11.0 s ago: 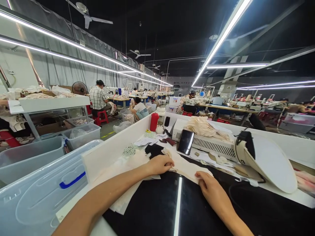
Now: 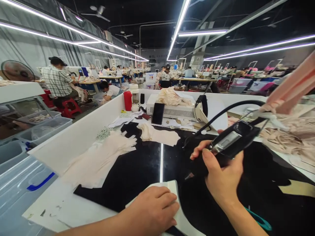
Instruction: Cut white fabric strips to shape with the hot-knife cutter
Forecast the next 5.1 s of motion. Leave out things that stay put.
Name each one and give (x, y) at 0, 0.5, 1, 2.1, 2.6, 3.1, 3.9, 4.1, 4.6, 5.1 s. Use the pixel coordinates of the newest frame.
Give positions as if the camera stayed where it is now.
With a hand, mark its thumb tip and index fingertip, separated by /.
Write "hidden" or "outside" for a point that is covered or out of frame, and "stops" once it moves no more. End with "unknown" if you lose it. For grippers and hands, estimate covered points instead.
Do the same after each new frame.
black hot-knife cutter: (227, 146) (219, 150) (217, 151) (222, 147) (220, 149) (220, 149) (220, 149) (221, 149) (220, 149) (217, 149)
white fabric piece with narrow tab: (175, 206) (176, 190) (176, 189) (180, 216) stops
left hand: (180, 224)/(178, 207) (184, 208)/(181, 203) (183, 203)/(181, 199) (182, 218)/(181, 202) (181, 217)/(181, 201) (179, 218)/(179, 199) (178, 219)/(177, 200) (178, 219)/(176, 199) (180, 217)/(178, 198) (182, 216)/(178, 198)
right hand: (200, 146)/(215, 141) (195, 150)/(207, 137) (195, 152)/(205, 139) (201, 150)/(208, 139) (196, 152)/(205, 139) (196, 151)/(204, 139) (196, 151)/(204, 139) (197, 152)/(205, 139) (193, 151)/(203, 141) (192, 150)/(202, 140)

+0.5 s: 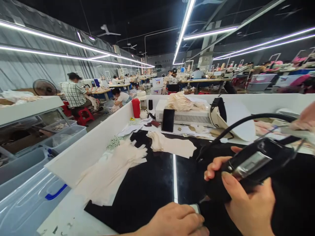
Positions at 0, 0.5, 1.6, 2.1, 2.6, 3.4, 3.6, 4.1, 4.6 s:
white fabric piece with narrow tab: (195, 211) (195, 210) outside outside stops
left hand: outside/(203, 230) (206, 231)/(202, 224) outside/(202, 228) outside/(203, 227) outside/(200, 225) outside/(197, 225) outside/(196, 225) outside/(198, 224) outside/(199, 224)
right hand: (217, 166)/(230, 149) (216, 168)/(228, 152) (226, 168)/(233, 154) (220, 170)/(229, 152) (220, 169)/(228, 153) (219, 169)/(228, 153) (221, 170)/(229, 153) (216, 168)/(226, 155) (214, 167)/(225, 154)

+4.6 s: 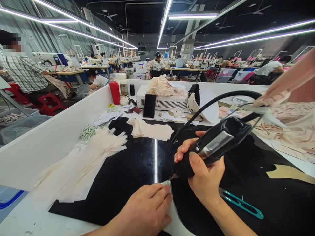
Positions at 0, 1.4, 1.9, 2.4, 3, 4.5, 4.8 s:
black hot-knife cutter: (215, 146) hidden (278, 176) (275, 187) (267, 185) (266, 184) (269, 186)
white fabric piece with narrow tab: (174, 215) (165, 183) (145, 184) (143, 185) stops
left hand: (176, 214)/(172, 195) (171, 199)/(167, 186) (180, 218)/(179, 204) (179, 230)/(180, 211) (178, 231)/(180, 210) (175, 229)/(179, 209) (173, 228)/(178, 208)

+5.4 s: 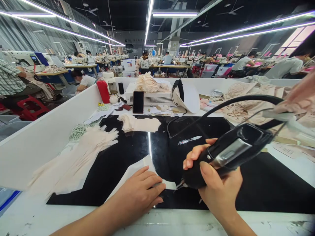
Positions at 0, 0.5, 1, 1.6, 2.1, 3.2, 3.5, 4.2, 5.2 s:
black hot-knife cutter: (230, 155) (235, 154) (215, 144) (222, 146) (221, 146) (228, 153) (224, 152) (213, 130) (182, 133)
white fabric piece with narrow tab: (138, 172) (142, 173) (143, 173) (143, 172) (143, 172) (141, 172) (140, 171) (152, 192) (141, 190)
left hand: (163, 199)/(167, 189) (168, 202)/(169, 191) (170, 203)/(169, 190) (169, 203)/(169, 190) (169, 203)/(169, 190) (167, 202)/(168, 191) (165, 199)/(169, 188) (149, 183)/(153, 188) (152, 187)/(159, 168)
right hand: (198, 157)/(207, 144) (206, 156)/(215, 142) (186, 148)/(196, 135) (194, 150)/(205, 138) (193, 149)/(204, 138) (197, 158)/(207, 142) (193, 154)/(204, 141) (189, 134)/(198, 132) (164, 139)/(174, 136)

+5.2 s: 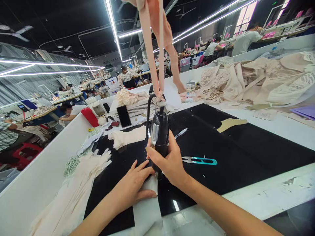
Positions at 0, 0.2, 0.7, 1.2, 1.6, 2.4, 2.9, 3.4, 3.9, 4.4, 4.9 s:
black hot-knife cutter: (159, 136) (157, 138) (162, 135) (163, 138) (163, 141) (166, 146) (167, 145) (180, 148) (177, 149) (156, 135) (149, 135)
white fabric piece with narrow tab: (147, 205) (147, 205) (146, 206) (147, 207) (147, 209) (152, 204) (145, 202) (150, 203) (151, 206) (156, 206) (155, 207)
left hand: (157, 197)/(160, 175) (155, 198)/(159, 179) (156, 197)/(156, 182) (156, 199)/(159, 181) (154, 199)/(160, 174) (144, 207)/(151, 203) (132, 192)/(146, 186) (144, 185)/(150, 181) (146, 188)/(151, 185) (147, 189)/(152, 188) (146, 191)/(151, 191)
right hand: (146, 147)/(154, 141) (143, 150)/(151, 144) (147, 147)/(155, 141) (147, 151)/(155, 145) (147, 155)/(156, 149) (148, 158)/(155, 146) (150, 157)/(156, 142) (162, 159)/(167, 144) (159, 161)/(166, 144) (142, 146)/(151, 131) (136, 147)/(143, 134)

